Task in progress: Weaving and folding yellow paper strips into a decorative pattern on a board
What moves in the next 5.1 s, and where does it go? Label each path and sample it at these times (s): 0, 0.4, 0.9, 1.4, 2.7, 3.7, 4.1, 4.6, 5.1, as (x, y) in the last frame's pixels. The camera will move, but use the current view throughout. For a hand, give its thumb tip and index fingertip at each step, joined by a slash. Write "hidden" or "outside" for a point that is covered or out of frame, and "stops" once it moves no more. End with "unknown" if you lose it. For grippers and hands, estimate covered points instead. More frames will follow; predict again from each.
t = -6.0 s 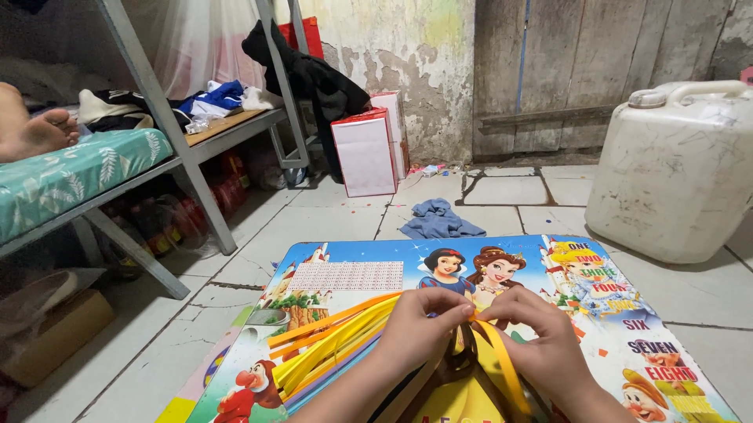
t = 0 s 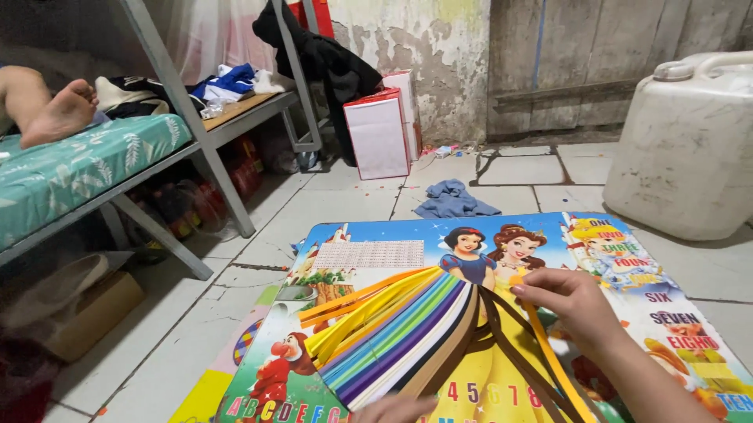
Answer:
yellow-orange paper strip: (535, 323) (534, 317) (524, 315) (496, 320) (518, 311) (512, 310) (507, 298) (512, 320) (528, 320)
left hand: (461, 422)/(445, 394) (511, 266)/(510, 263) (512, 281)/(513, 283) (510, 279)/(514, 282) (500, 281)/(502, 283) (499, 285)/(494, 281) (500, 280)/(500, 273) (508, 285)/(512, 276) (512, 301)/(513, 299)

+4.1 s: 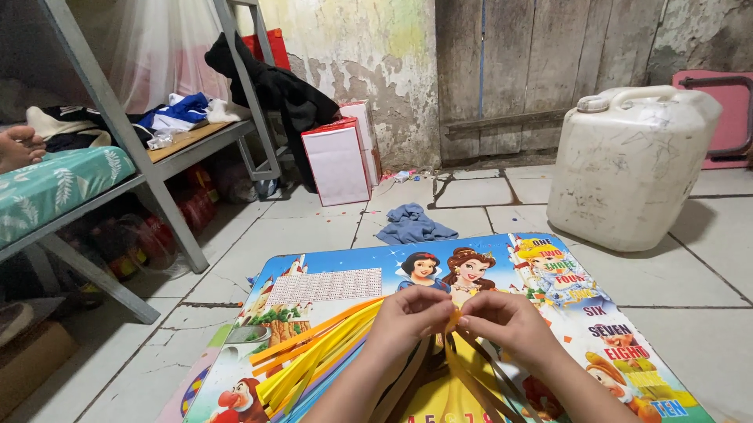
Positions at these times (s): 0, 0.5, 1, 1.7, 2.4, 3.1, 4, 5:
yellow-orange paper strip: (456, 325) (462, 347) (476, 347) (461, 348) (465, 341) (476, 324) (465, 337) (456, 357)
left hand: (448, 309)/(449, 301) (455, 314)/(460, 303) (459, 330)/(460, 327) (453, 328)/(458, 320) (456, 314)/(458, 314) (451, 311)/(455, 311) (451, 315)/(449, 305) (451, 321)/(450, 317)
right hand: (466, 327)/(461, 321) (472, 315)/(466, 324) (473, 328)/(469, 335) (467, 324)/(463, 328) (469, 317)/(466, 320) (473, 321)/(464, 317) (465, 330)/(460, 332) (465, 329)/(462, 328)

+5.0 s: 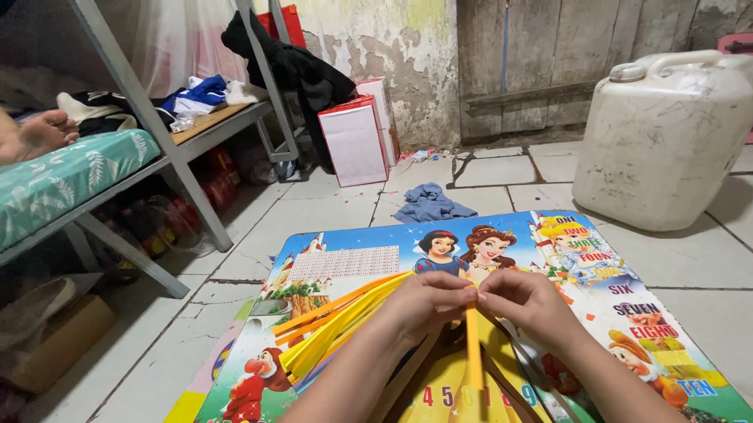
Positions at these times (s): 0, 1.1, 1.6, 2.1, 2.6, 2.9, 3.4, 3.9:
yellow-orange paper strip: (473, 329) (489, 309) (487, 309) (479, 312) (484, 296) (481, 313) (482, 309) (485, 305)
right hand: (482, 301)/(479, 301) (501, 286)/(498, 294) (499, 288)/(496, 293) (496, 293)/(491, 298) (495, 300)/(490, 304) (488, 298)/(486, 301) (492, 292)/(485, 294) (486, 299)/(484, 301)

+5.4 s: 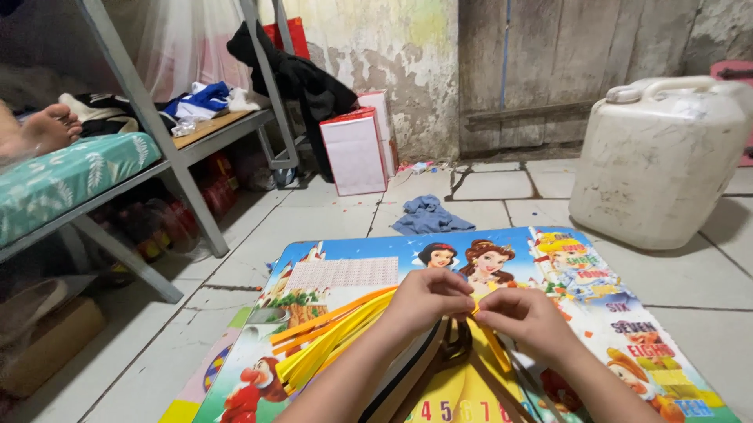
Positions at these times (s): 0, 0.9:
right hand: (483, 319)/(475, 318) (489, 305)/(483, 307)

